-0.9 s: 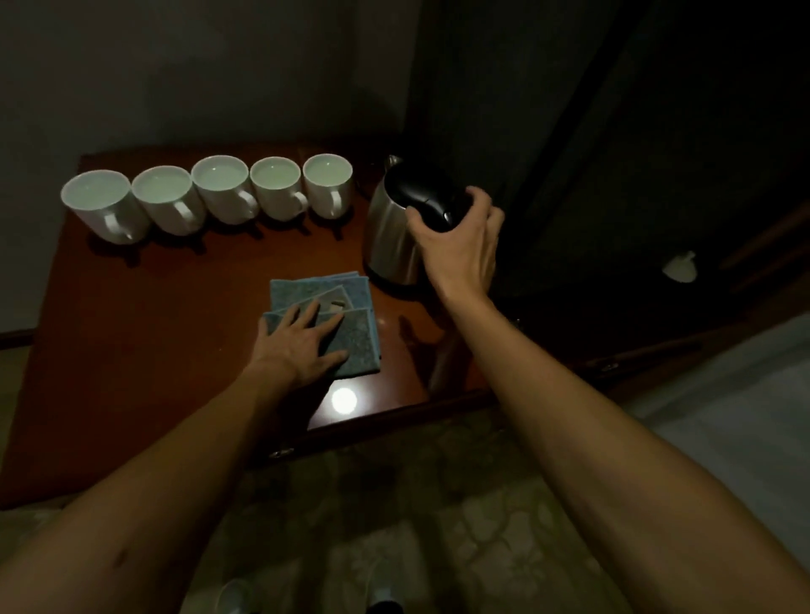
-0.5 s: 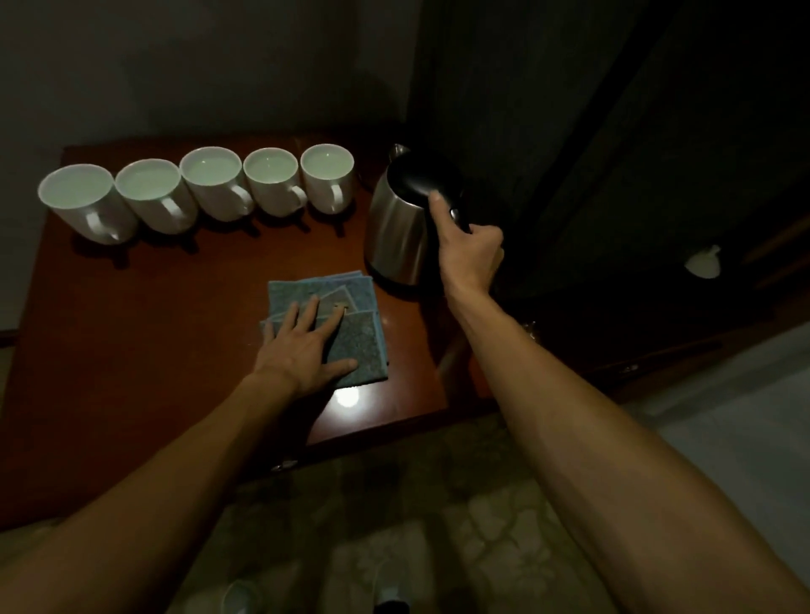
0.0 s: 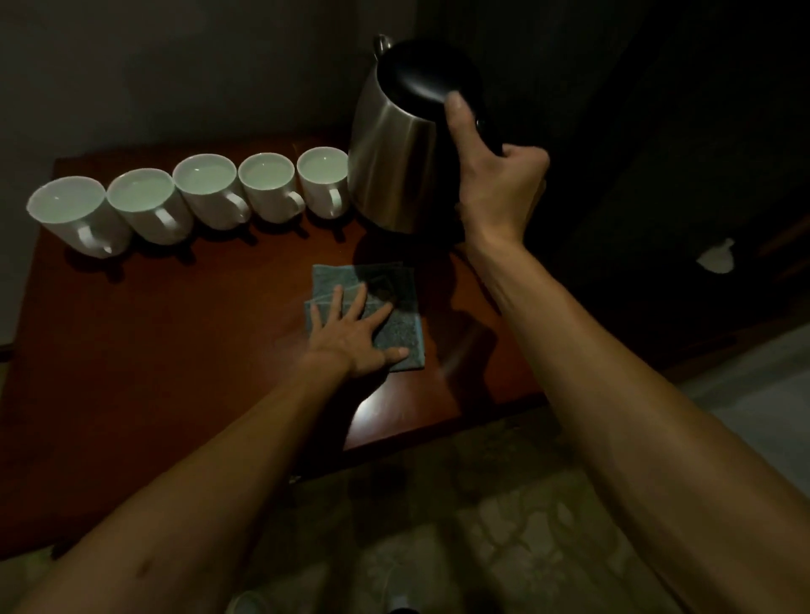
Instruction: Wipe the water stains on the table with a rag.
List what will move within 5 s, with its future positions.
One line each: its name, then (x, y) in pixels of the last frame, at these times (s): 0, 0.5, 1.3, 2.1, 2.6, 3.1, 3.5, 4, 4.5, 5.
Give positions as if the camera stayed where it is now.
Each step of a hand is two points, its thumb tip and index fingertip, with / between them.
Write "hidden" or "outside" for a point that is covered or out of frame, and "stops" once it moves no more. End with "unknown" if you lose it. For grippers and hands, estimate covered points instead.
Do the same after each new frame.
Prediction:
stainless steel electric kettle: (411, 137) (424, 167) (401, 125) (457, 125) (468, 123) (399, 132) (412, 224) (412, 244) (414, 245) (408, 248)
folded blue rag: (366, 317) (409, 289) (368, 320) (407, 320) (428, 301) (177, 366) (101, 410) (107, 409) stops
left hand: (408, 348)/(391, 296) (450, 317)/(410, 278) (410, 354)/(391, 304) (448, 361)/(432, 309) (464, 337)/(451, 289) (221, 396)/(198, 343) (161, 440)/(130, 383) (167, 432)/(143, 376) stops
right hand: (445, 109)/(456, 178) (463, 132)/(459, 161) (445, 93)/(448, 143) (509, 78)/(500, 122) (521, 73)/(517, 118) (463, 73)/(457, 142) (455, 178)/(463, 192) (440, 218)/(466, 220) (454, 229)/(486, 222) (468, 220)/(508, 206)

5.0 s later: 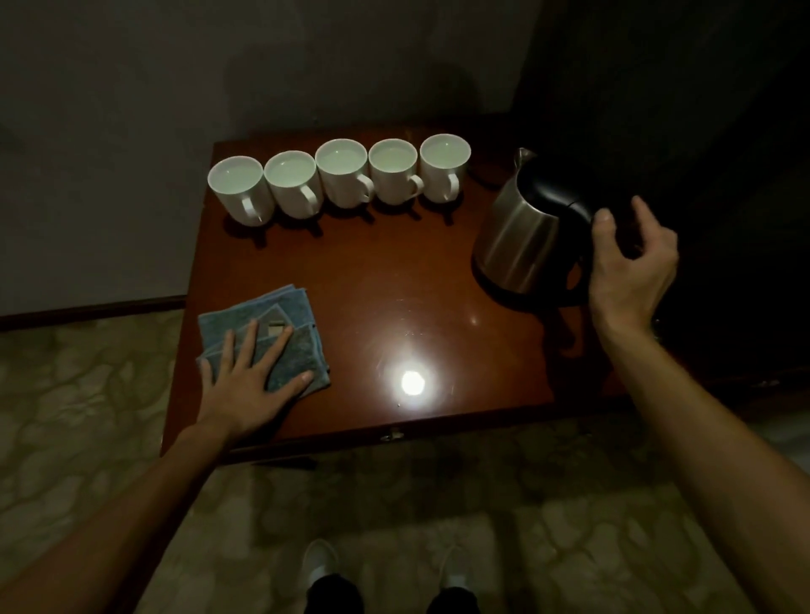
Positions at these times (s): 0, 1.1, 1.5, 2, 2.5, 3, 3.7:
folded blue rag: (263, 348) (346, 314) (395, 309) (362, 319) (388, 318) (387, 313) hidden
left hand: (307, 373)/(286, 325) (391, 351)/(378, 303) (418, 348)/(412, 298) (348, 346)/(322, 290) (381, 365)/(380, 322) (368, 362)/(366, 361) unknown
right hand: (605, 205)/(644, 194) (381, 331)/(378, 297) (410, 321)/(411, 280) (354, 332)/(362, 295) (398, 352)/(407, 311) (409, 361)/(412, 366) unknown

